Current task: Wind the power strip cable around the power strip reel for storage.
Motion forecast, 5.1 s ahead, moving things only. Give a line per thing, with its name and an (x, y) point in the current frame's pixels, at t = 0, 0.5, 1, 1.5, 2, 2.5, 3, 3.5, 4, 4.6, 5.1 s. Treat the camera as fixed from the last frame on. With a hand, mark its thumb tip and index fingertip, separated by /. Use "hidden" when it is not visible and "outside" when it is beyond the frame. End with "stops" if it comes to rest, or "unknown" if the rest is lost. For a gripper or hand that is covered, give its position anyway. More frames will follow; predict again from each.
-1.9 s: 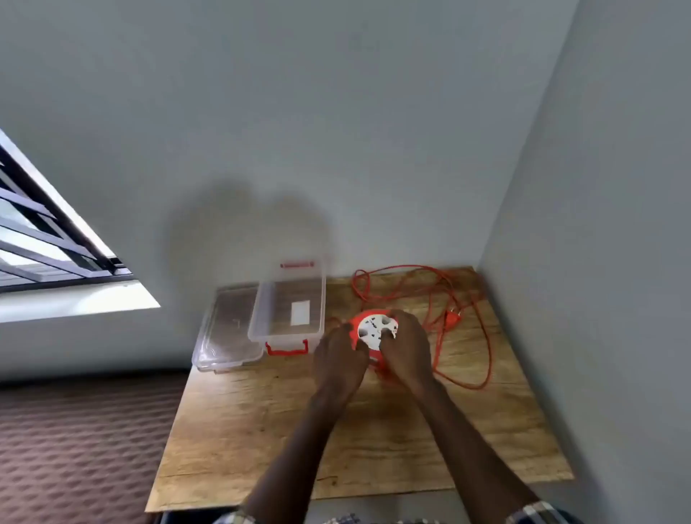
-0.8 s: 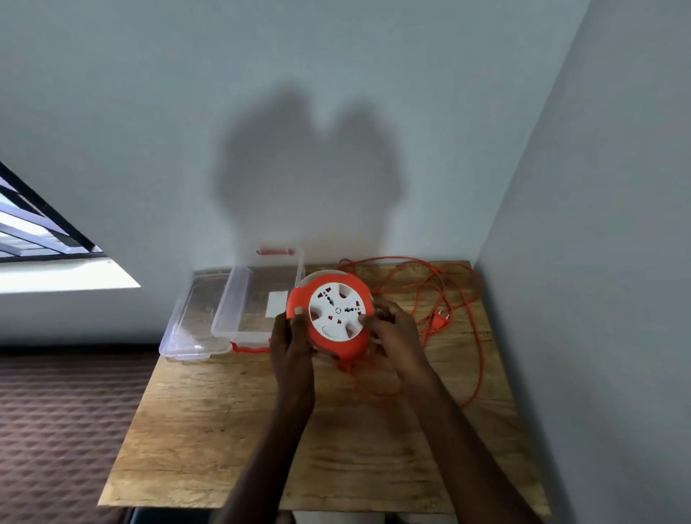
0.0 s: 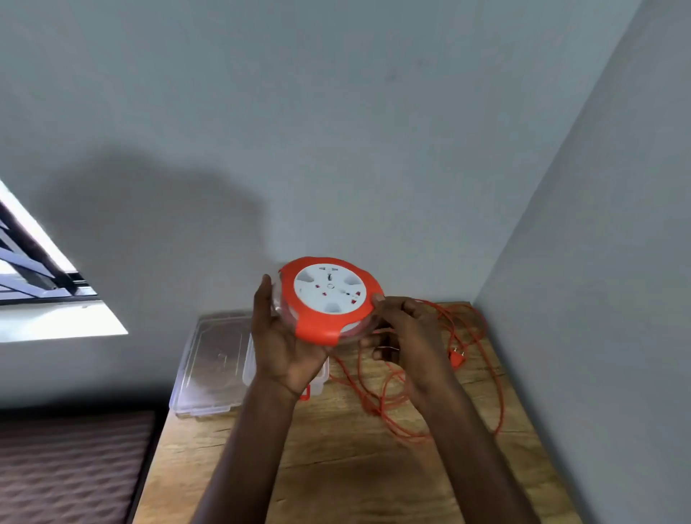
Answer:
orange and white power strip reel: (328, 296) (297, 303) (303, 274) (335, 282) (334, 304) (330, 303) (338, 312) stops
orange power cable with plug: (394, 394) (389, 392) (388, 393) (397, 390) (390, 397) (391, 397) (391, 400) (391, 399) (383, 398) (388, 400) (381, 401)
left hand: (283, 281)/(328, 279) (248, 261)/(312, 279) (257, 243)/(312, 247) (302, 246)/(341, 244) (294, 263)/(345, 270) (288, 264)/(337, 268) (311, 266)/(349, 276) (305, 262)/(347, 275) (308, 265)/(349, 277) stops
right hand: (376, 298)/(373, 308) (346, 287)/(342, 284) (341, 285)/(332, 296) (363, 293)/(371, 306) (350, 319)/(330, 284) (349, 298)/(342, 272) (357, 284)/(353, 275) (366, 315)/(332, 306) (334, 304)/(351, 281) (364, 324)/(334, 309) (337, 307)/(349, 283)

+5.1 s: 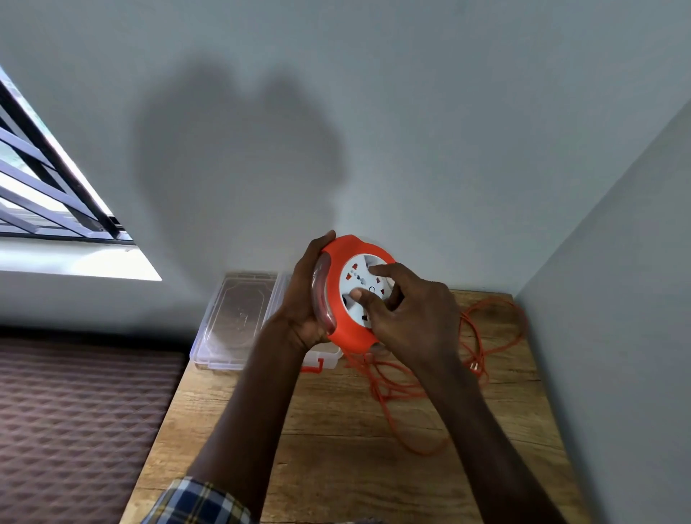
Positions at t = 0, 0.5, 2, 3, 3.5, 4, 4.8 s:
orange power cable with plug: (396, 387) (405, 388) (404, 394) (397, 395) (395, 396) (392, 396) (389, 399)
right hand: (356, 287)/(374, 261) (375, 296)/(367, 268) (376, 310)/(358, 277) (354, 294)/(376, 256) (375, 316)/(351, 288) (352, 295)/(380, 254) (384, 312)/(348, 293)

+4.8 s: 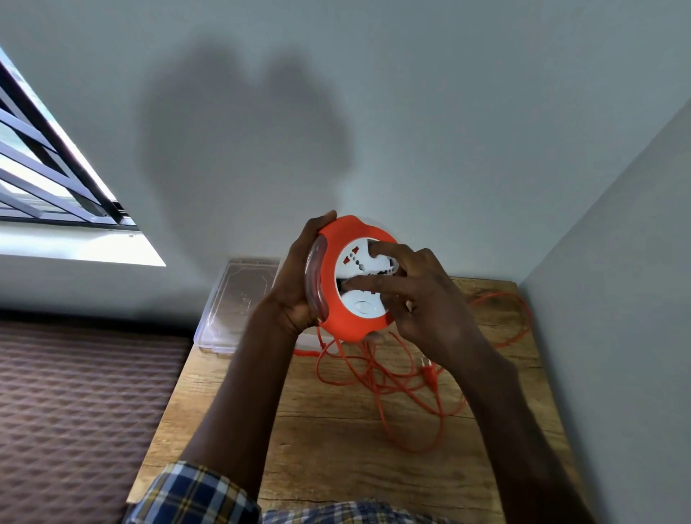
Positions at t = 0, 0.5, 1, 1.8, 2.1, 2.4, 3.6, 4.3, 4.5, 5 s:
left hand: (330, 220)/(371, 237) (342, 219)/(383, 238) (338, 218)/(374, 237) (331, 219)/(370, 236) (342, 218)/(380, 234) (332, 218)/(372, 235) (340, 223)/(379, 244) (339, 222)/(374, 241) (335, 225)/(374, 244) (344, 226)/(379, 248)
right hand: (387, 295)/(351, 276) (373, 266)/(388, 241) (369, 303)/(358, 256) (387, 301)/(351, 269) (358, 277)/(385, 235) (392, 293)/(363, 263) (397, 303)/(360, 284) (378, 280)/(380, 250) (394, 299)/(362, 277) (367, 309)/(360, 265)

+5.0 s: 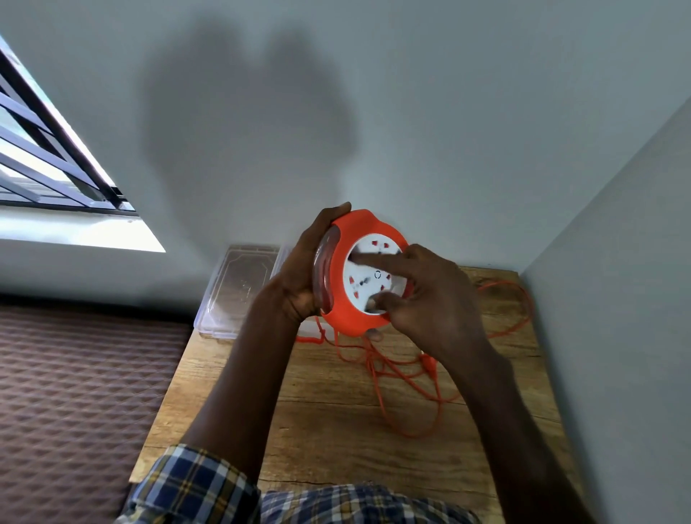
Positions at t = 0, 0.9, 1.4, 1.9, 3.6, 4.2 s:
right hand: (367, 295)/(360, 251) (391, 291)/(358, 268) (365, 274)/(375, 237) (393, 291)/(359, 274) (353, 291)/(371, 237) (381, 280)/(366, 251)

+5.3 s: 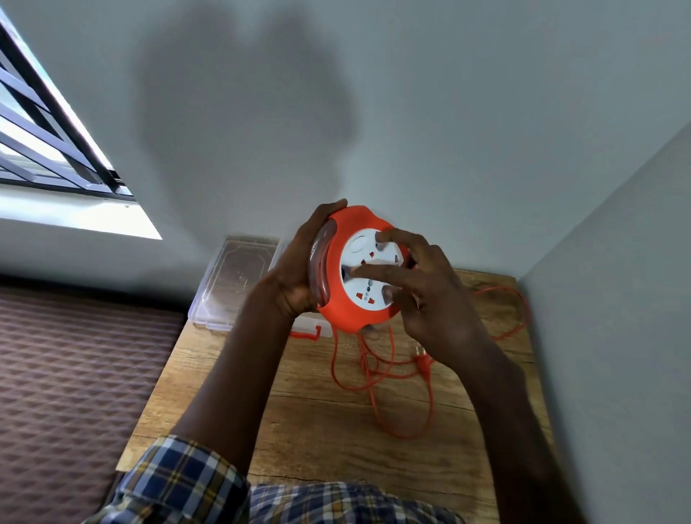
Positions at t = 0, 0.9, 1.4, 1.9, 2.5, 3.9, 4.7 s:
orange and white power strip reel: (361, 268) (357, 267) (367, 264) (371, 268) (367, 266) (381, 260) (370, 265)
left hand: (338, 209)/(378, 229) (336, 208)/(369, 225) (348, 204)/(391, 229) (354, 208)/(393, 234) (351, 208)/(385, 231) (359, 211)/(397, 231) (348, 211)/(387, 233)
right hand: (389, 293)/(361, 263) (377, 274)/(372, 242) (359, 277)/(384, 226) (382, 263)/(398, 237) (358, 278)/(385, 234) (385, 248)/(407, 237) (374, 286)/(374, 238)

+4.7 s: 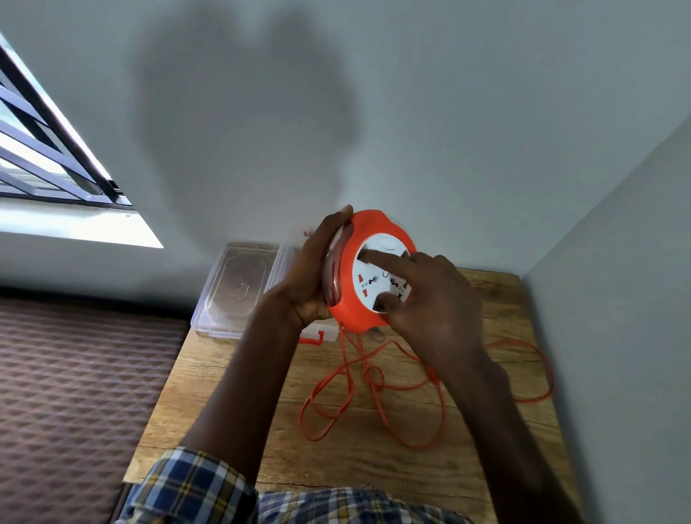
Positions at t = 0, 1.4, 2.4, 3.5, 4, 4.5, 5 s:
orange and white power strip reel: (370, 270) (294, 225) (301, 231) (316, 240) (307, 242) (306, 239) (302, 227)
orange power cable with plug: (379, 381) (390, 359) (407, 376) (400, 363) (413, 378) (408, 371) (414, 376)
left hand: (346, 216)/(387, 237) (253, 224)/(283, 203) (259, 223)/(305, 203) (279, 226)/(327, 215) (267, 230)/(317, 217) (268, 226)/(314, 215) (266, 210)/(319, 203)
right hand: (375, 291)/(373, 242) (391, 277)/(388, 281) (417, 283)/(413, 275) (421, 295)/(413, 288) (427, 288)/(409, 291) (445, 309)/(430, 288) (395, 323)/(408, 321)

